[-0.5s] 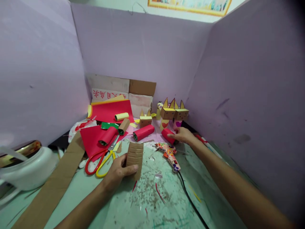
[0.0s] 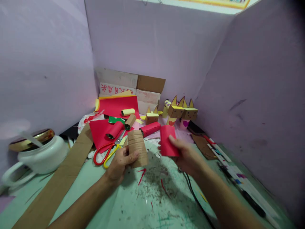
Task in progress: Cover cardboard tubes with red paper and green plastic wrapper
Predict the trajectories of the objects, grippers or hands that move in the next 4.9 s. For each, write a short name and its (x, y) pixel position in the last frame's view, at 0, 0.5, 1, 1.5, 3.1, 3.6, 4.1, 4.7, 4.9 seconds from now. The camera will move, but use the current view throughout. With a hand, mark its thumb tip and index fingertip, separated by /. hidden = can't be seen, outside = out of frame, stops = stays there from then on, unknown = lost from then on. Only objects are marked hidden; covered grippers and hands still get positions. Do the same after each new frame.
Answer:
brown cardboard tube: (137, 148) (143, 158) (141, 161) hidden (140, 154) (140, 154) (140, 157) stops
red paper-covered tube: (169, 141) (159, 158) (159, 156) (159, 155) (154, 158) (154, 158) (155, 157) (157, 162) (157, 161)
left hand: (142, 153)/(142, 148) (149, 168)/(147, 155) (141, 172)/(146, 156) unknown
right hand: (168, 134)/(162, 139) (157, 156)/(152, 146) (156, 168)/(158, 145) (157, 168)/(157, 144) (152, 150)/(145, 155) (152, 150)/(144, 156) (153, 152)/(147, 151) (153, 174)/(154, 158) (152, 174)/(154, 159)

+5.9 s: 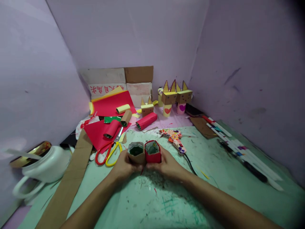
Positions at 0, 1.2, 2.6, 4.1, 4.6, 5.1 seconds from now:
black pen: (246, 163) (246, 163) (243, 159) (174, 131) (174, 131) (172, 133)
right hand: (145, 167)/(146, 150) (153, 175)/(148, 147) (236, 156)/(242, 159) (169, 128)/(158, 135) (169, 130)/(160, 137) (166, 132)/(159, 139)

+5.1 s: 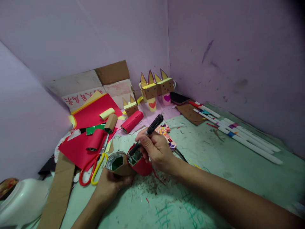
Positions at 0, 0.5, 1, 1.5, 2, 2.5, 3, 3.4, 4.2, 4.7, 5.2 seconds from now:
brown cardboard tube: (119, 165) (119, 165) (119, 165) (119, 165) (119, 165) (120, 164) (99, 158) (100, 157) (102, 159) (101, 159) (123, 159)
red paper-covered tube: (141, 162) (141, 162) (141, 162) (141, 162) (141, 162) (141, 162) (141, 162) (141, 162) (141, 162) (140, 161) (140, 151)
black pen: (146, 135) (146, 135) (146, 135) (146, 135) (146, 135) (146, 134) (179, 116) (188, 108) stops
colorful patterned glue gun: (165, 132) (165, 132) (165, 132) (165, 132) (165, 132) (165, 132) (165, 132) (161, 133) (175, 115) stops
left hand: (134, 176)/(129, 161) (134, 177)/(129, 162) (135, 176)/(129, 162) (135, 176)/(129, 163) (135, 176)/(130, 164) (134, 177)/(130, 163) (110, 162)/(108, 150) (110, 163)/(109, 150) (112, 164)/(111, 151) (112, 164)/(111, 153) (132, 171)/(127, 156)
right hand: (140, 135)/(138, 144) (139, 135)/(137, 143) (139, 135)/(137, 143) (140, 135)/(137, 142) (139, 135)/(137, 142) (141, 131)/(139, 138) (182, 121)/(171, 119) (168, 134)/(175, 136) (179, 116)/(183, 112) (137, 185)/(132, 155) (136, 164)/(134, 146)

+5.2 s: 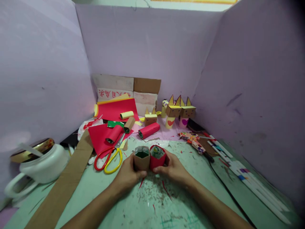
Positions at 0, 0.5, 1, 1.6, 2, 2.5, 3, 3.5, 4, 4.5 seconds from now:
brown cardboard tube: (142, 159) (142, 160) (137, 151) (141, 153) (143, 155) (146, 156) (141, 174) (150, 179) (157, 182) (157, 182)
red paper-covered tube: (158, 158) (158, 158) (163, 133) (154, 140) stops
left hand: (147, 173)/(144, 158) (147, 174)/(146, 158) (138, 155)/(138, 147) (139, 167)/(139, 147) (136, 154)/(134, 153) (142, 159)/(141, 158) (137, 161)/(137, 144) (145, 184)/(153, 177) (147, 188)/(157, 188) (143, 194)/(159, 196)
right hand: (153, 168)/(153, 152) (153, 168)/(152, 154) (160, 138)/(163, 128) (146, 163)/(148, 148) (156, 161)/(152, 145) (150, 164)/(152, 165) (148, 180)/(150, 182) (161, 194)/(157, 201) (170, 196)/(163, 201) (173, 201)/(164, 202)

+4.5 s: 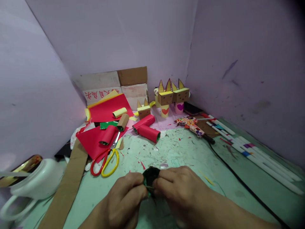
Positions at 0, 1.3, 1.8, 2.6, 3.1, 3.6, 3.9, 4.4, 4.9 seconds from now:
brown cardboard tube: (151, 179) (150, 176) (149, 176) (158, 147) (147, 157) (136, 166) (137, 178) (142, 177) (142, 175)
left hand: (137, 195)/(152, 195) (144, 187)/(153, 192) (137, 188)/(139, 165) (142, 170)/(135, 147) (142, 165)/(142, 167) (132, 169)/(134, 173) (135, 176)/(138, 184) (138, 184)/(141, 195) (138, 192)/(140, 196)
right hand: (170, 196)/(160, 199) (158, 191)/(153, 194) (149, 187)/(153, 191) (164, 148)/(174, 161) (150, 161)/(154, 163) (160, 151)/(161, 144) (149, 169)/(141, 170) (152, 172)/(151, 183) (150, 176)/(148, 183)

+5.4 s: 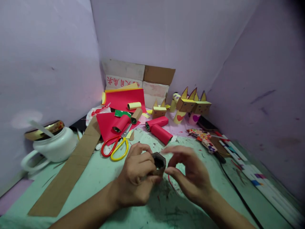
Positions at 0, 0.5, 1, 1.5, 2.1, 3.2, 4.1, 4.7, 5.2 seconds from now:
brown cardboard tube: (158, 165) (159, 164) (152, 151) (169, 159) (148, 152) (153, 158) (156, 154) (156, 157) (158, 160)
left hand: (159, 172)/(155, 179) (152, 164)/(151, 172) (145, 140)/(143, 144) (155, 153)/(148, 140) (145, 142)/(156, 150) (157, 152)/(150, 149) (158, 153)/(150, 143) (159, 153)/(153, 146) (161, 157)/(155, 154)
right hand: (165, 169)/(169, 157) (150, 180)/(147, 159) (158, 168)/(161, 141) (161, 168)/(169, 148) (170, 153)/(170, 138) (156, 173)/(148, 159) (163, 155)/(154, 152) (162, 167)/(153, 147) (163, 166)/(154, 149)

